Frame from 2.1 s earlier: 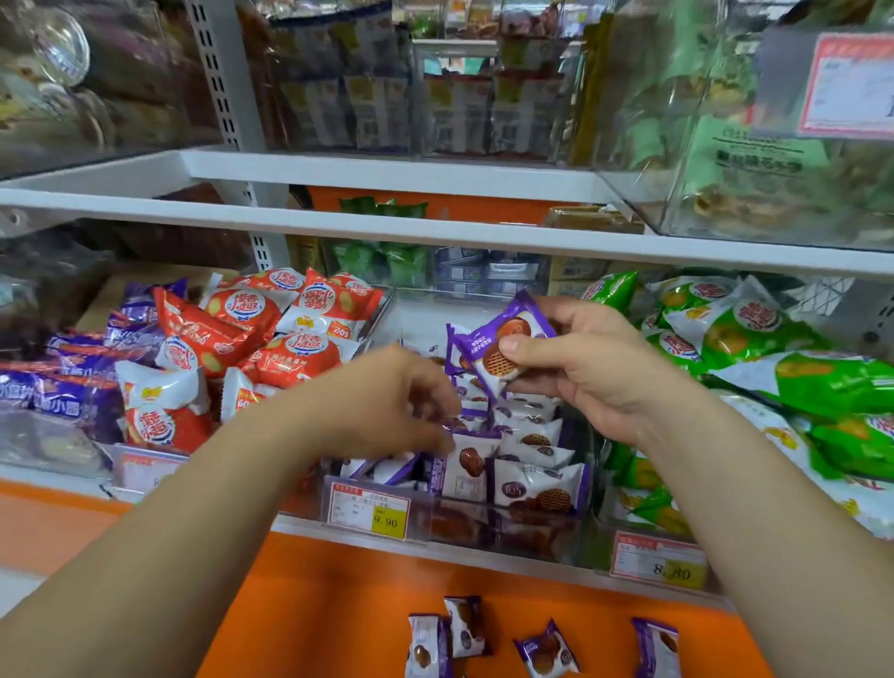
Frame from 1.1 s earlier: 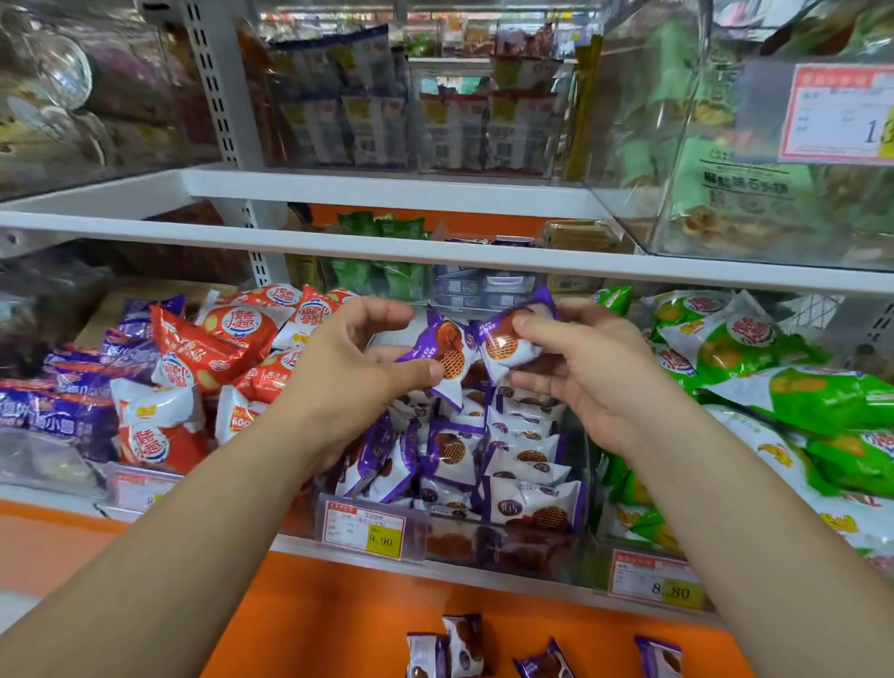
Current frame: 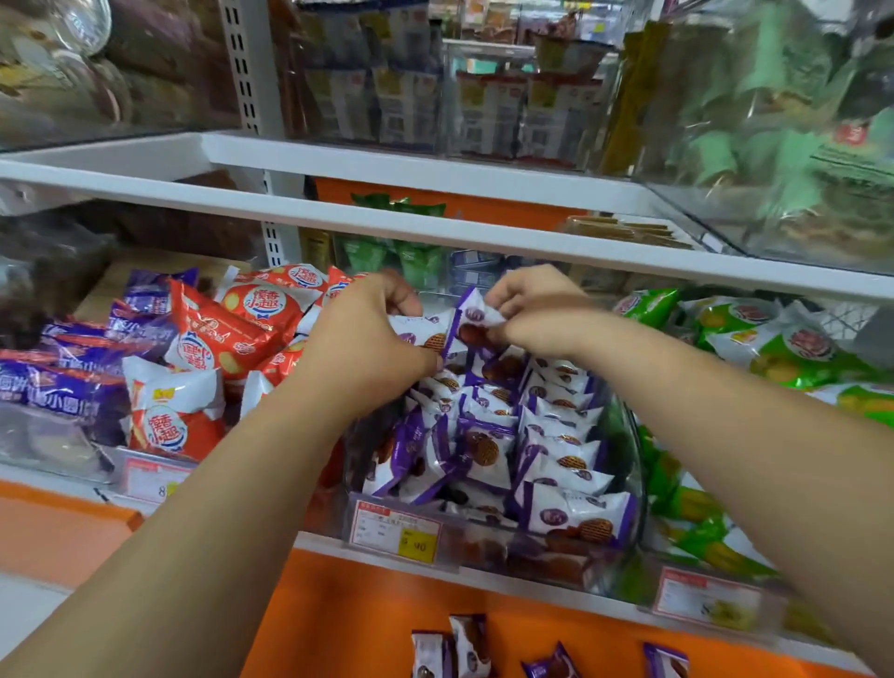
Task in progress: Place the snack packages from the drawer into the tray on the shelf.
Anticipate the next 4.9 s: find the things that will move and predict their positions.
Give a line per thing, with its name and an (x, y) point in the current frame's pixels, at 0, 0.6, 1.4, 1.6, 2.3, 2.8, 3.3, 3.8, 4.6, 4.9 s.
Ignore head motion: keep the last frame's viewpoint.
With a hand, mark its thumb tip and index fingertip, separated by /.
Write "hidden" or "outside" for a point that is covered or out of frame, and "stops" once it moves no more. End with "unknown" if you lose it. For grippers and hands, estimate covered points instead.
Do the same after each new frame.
purple and white snack packet: (478, 322) (514, 366) hidden hidden hidden hidden hidden hidden hidden hidden
purple and white snack packet: (422, 334) (486, 369) (500, 390) (499, 386) hidden hidden hidden hidden hidden hidden
purple and white snack packet: (429, 461) (429, 461) (429, 461) (429, 461) (429, 461) (480, 443) (534, 349) (558, 365) (497, 370) (483, 402)
purple and white snack packet: (393, 453) (393, 453) (393, 453) (393, 453) (393, 453) (438, 424) (481, 396) (483, 358) (449, 350) (459, 376)
left hand: (440, 358)/(419, 315) (475, 373)/(487, 344) (493, 393)/(498, 364) (495, 391)/(496, 367) (417, 454)/(399, 443) (471, 473)/(482, 427) (455, 408)/(464, 367) (468, 357)/(470, 314) (454, 357)/(457, 332) (442, 373)/(452, 349)
right hand: (489, 336)/(483, 316) (514, 370)/(509, 358) (544, 395)/(549, 382) (548, 394)/(538, 377) (449, 490)/(422, 452) (475, 476)/(495, 441) (517, 404)/(531, 354) (540, 396)/(571, 331) (487, 380)/(485, 346) (484, 419)/(492, 396)

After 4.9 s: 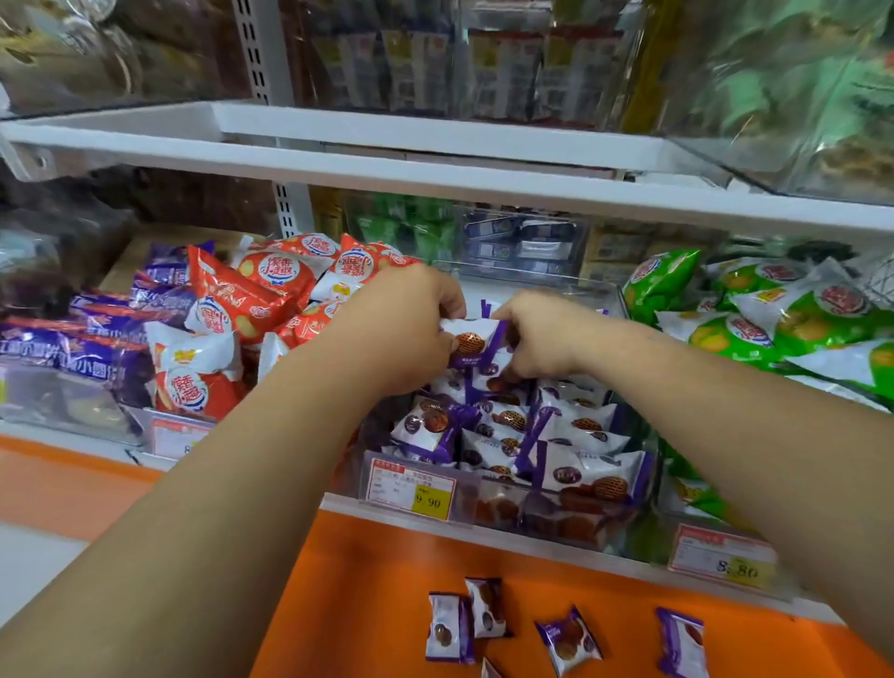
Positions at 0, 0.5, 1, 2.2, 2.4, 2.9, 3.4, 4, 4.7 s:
purple and white snack packet: (496, 366) (506, 338) (514, 351) hidden hidden hidden hidden hidden hidden
purple and white snack packet: (471, 341) (486, 371) (504, 385) hidden hidden hidden hidden hidden hidden
purple and white snack packet: (427, 426) (427, 426) (427, 426) (480, 343) (507, 343) (492, 320) (514, 366) (516, 382) hidden
left hand: (453, 334)/(464, 311) (478, 361)/(487, 344) (500, 375)/(512, 356) (515, 381)/(478, 280) (496, 368)/(490, 279) (492, 322)/(461, 254) (481, 397)/(502, 370) (491, 404)/(505, 370) outside
right hand: (497, 383)/(505, 360) (533, 346)/(529, 356) (545, 333)/(518, 335) (492, 320)/(497, 338) (519, 348)/(509, 334) (507, 355)/(511, 314) (547, 357)/(537, 344) (537, 367)/(526, 357) outside

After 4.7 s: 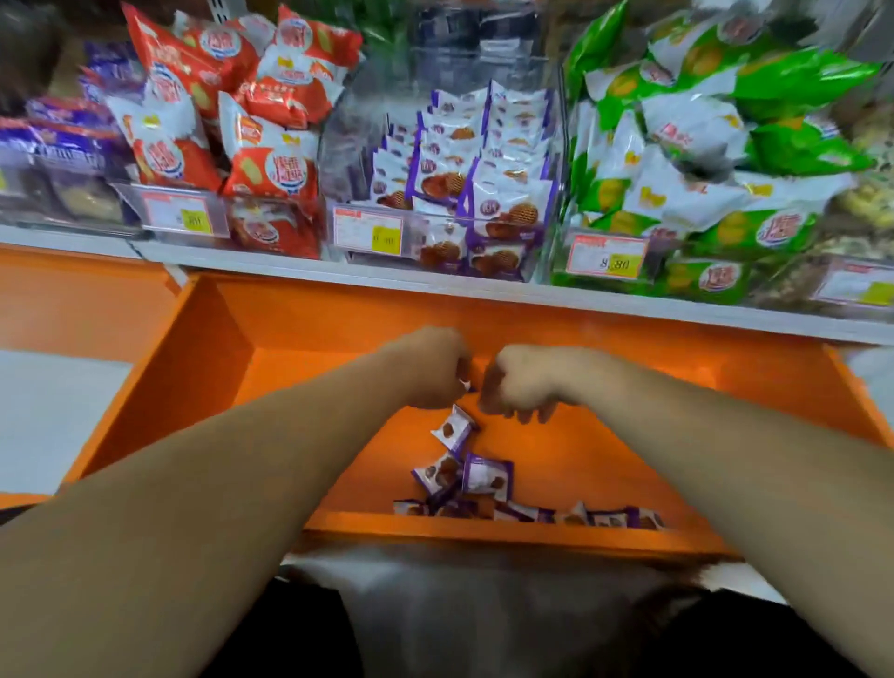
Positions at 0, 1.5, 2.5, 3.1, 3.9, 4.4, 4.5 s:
purple and white snack packet: hidden (508, 375) (490, 17) (472, 76) (474, 87) (461, 72) (463, 82)
purple and white snack packet: hidden hidden (390, 217) (406, 146) (414, 76) (407, 57) (384, 58)
purple and white snack packet: hidden (471, 370) hidden hidden (390, 180) stops
left hand: (460, 381)/(456, 383) (459, 442)/(487, 383) (418, 269)/(420, 183) (396, 173)/(410, 136) (434, 112)/(409, 68) (414, 90)/(370, 27) (389, 83)/(366, 29)
right hand: (486, 409)/(495, 409) (505, 389)/(494, 370) (467, 46)/(485, 29) (455, 72)/(491, 72) (460, 56)/(465, 91) (463, 91)/(472, 67) (466, 100)/(477, 76)

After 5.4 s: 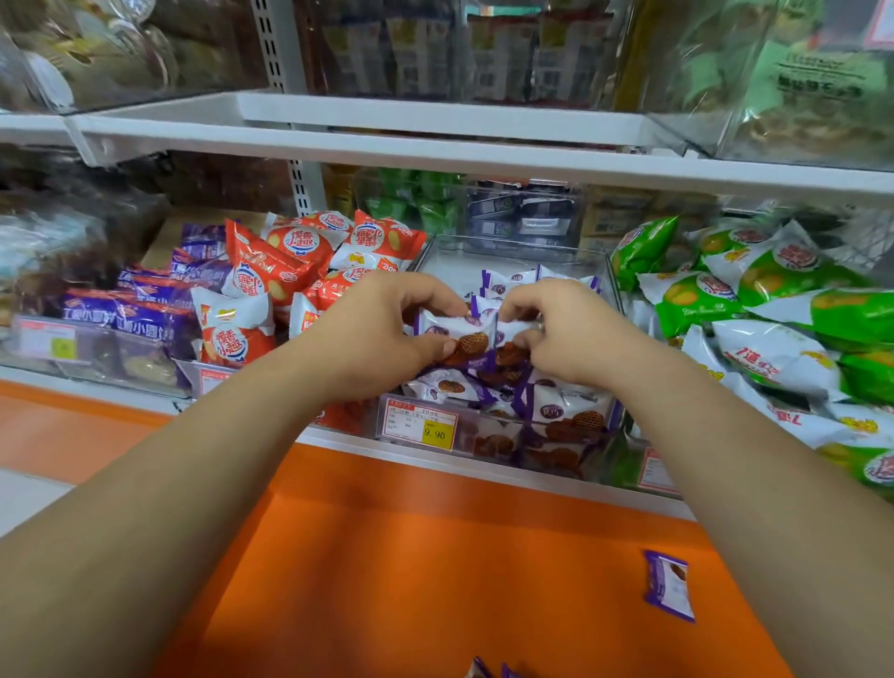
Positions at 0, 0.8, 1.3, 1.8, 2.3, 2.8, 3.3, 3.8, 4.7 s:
purple and white snack packet: (511, 345) (496, 342) (512, 346) (513, 343) (511, 338) (499, 315) (469, 384) (498, 394) hidden
purple and white snack packet: (446, 386) (446, 386) (453, 385) (460, 385) (445, 313) (423, 321) (461, 319) (469, 364) (489, 376)
left hand: (450, 337)/(465, 314) (469, 347)/(468, 299) (479, 396)/(447, 386) (468, 397)/(474, 375) (424, 267)/(427, 290) (407, 263)/(411, 285) (474, 330)/(448, 320) (457, 355)/(469, 358) (469, 387)/(495, 344)
right hand: (515, 342)/(497, 326) (494, 330)/(488, 320) (517, 337)/(516, 329) (521, 329)/(522, 324) (522, 324)/(526, 319) (502, 303)/(511, 299) (463, 371)/(487, 362) (485, 397)/(504, 381) (535, 405)/(532, 367)

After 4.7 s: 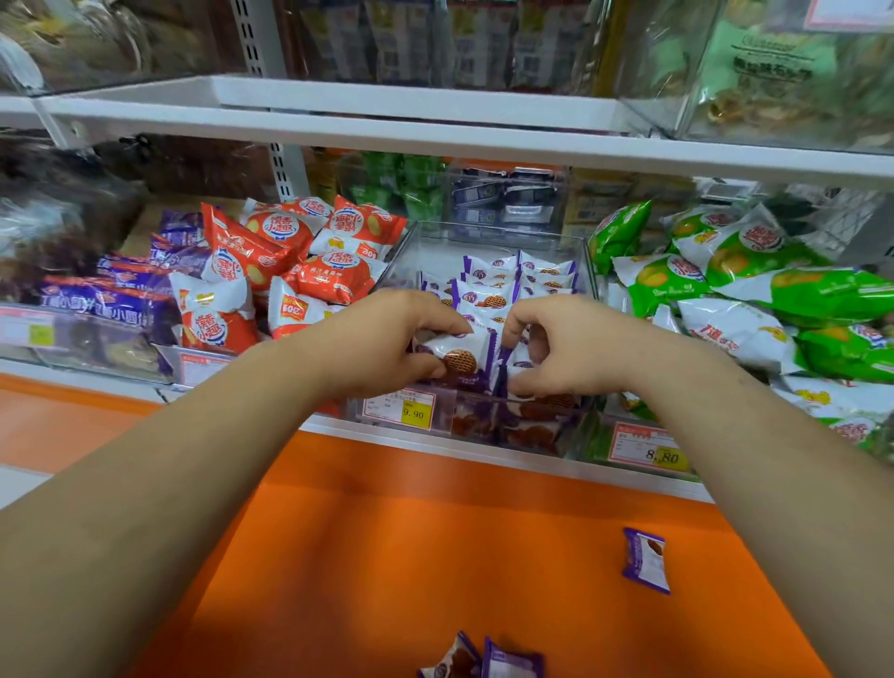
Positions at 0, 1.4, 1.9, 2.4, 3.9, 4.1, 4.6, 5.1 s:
purple and white snack packet: (462, 355) (442, 351) (437, 352) (437, 346) (466, 372) (465, 376) (475, 377) (475, 377)
left hand: (444, 367)/(471, 325) (428, 348)/(437, 331) (424, 348)/(430, 329) (423, 346)/(427, 325) (445, 364)/(457, 354) (440, 365)/(459, 358) (428, 347)/(449, 343) (438, 317)/(448, 311)
right hand: (509, 383)/(506, 347) (460, 391)/(489, 368) (458, 389)/(467, 344) (468, 381)/(481, 351) (461, 385)/(473, 363) (458, 397)/(472, 373) (481, 340)/(481, 349) (484, 333)/(487, 330)

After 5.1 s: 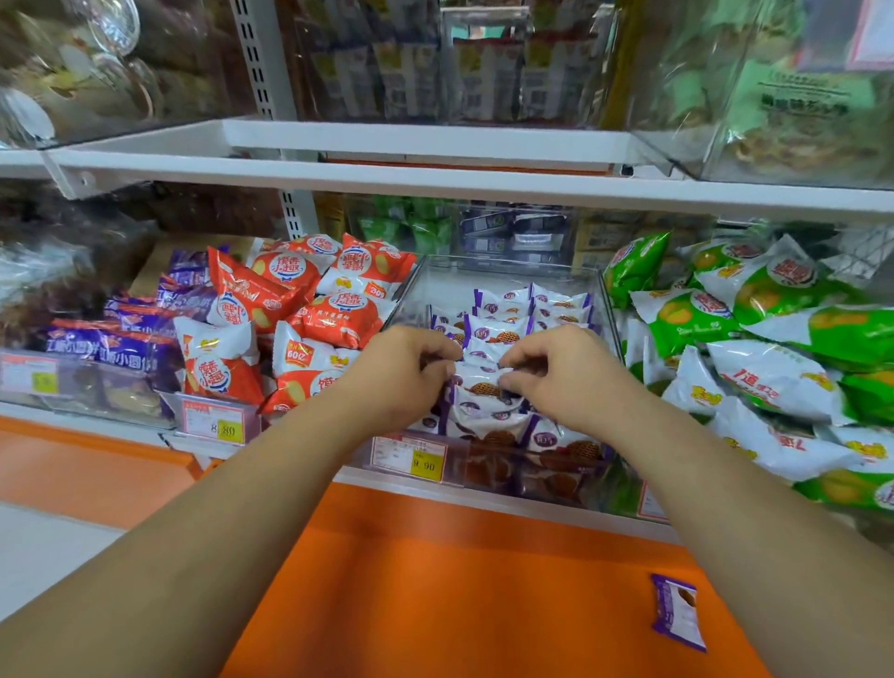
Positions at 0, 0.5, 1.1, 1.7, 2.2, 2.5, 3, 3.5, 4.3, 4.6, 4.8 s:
purple and white snack packet: hidden hidden hidden hidden hidden (445, 355) (445, 355) (437, 355) (424, 308) (458, 275) (469, 276)
left hand: (449, 359)/(459, 352) (455, 368)/(467, 374) (465, 370)/(469, 377) (487, 382)/(480, 390) (487, 377)/(471, 380) (473, 422)/(454, 421) (470, 393)/(438, 428) (430, 371)/(413, 399) (384, 297)/(397, 290) (419, 287)/(424, 245) (449, 278)/(451, 240)
right hand: (498, 375)/(500, 372) (504, 389)/(492, 392) (573, 337)/(543, 343) (549, 402)/(542, 401) (490, 406)/(503, 390) (503, 401)/(505, 395) (502, 422)/(497, 405) (500, 370)/(508, 380) (412, 349)/(437, 302) (458, 301)/(452, 252) (478, 299)/(465, 250)

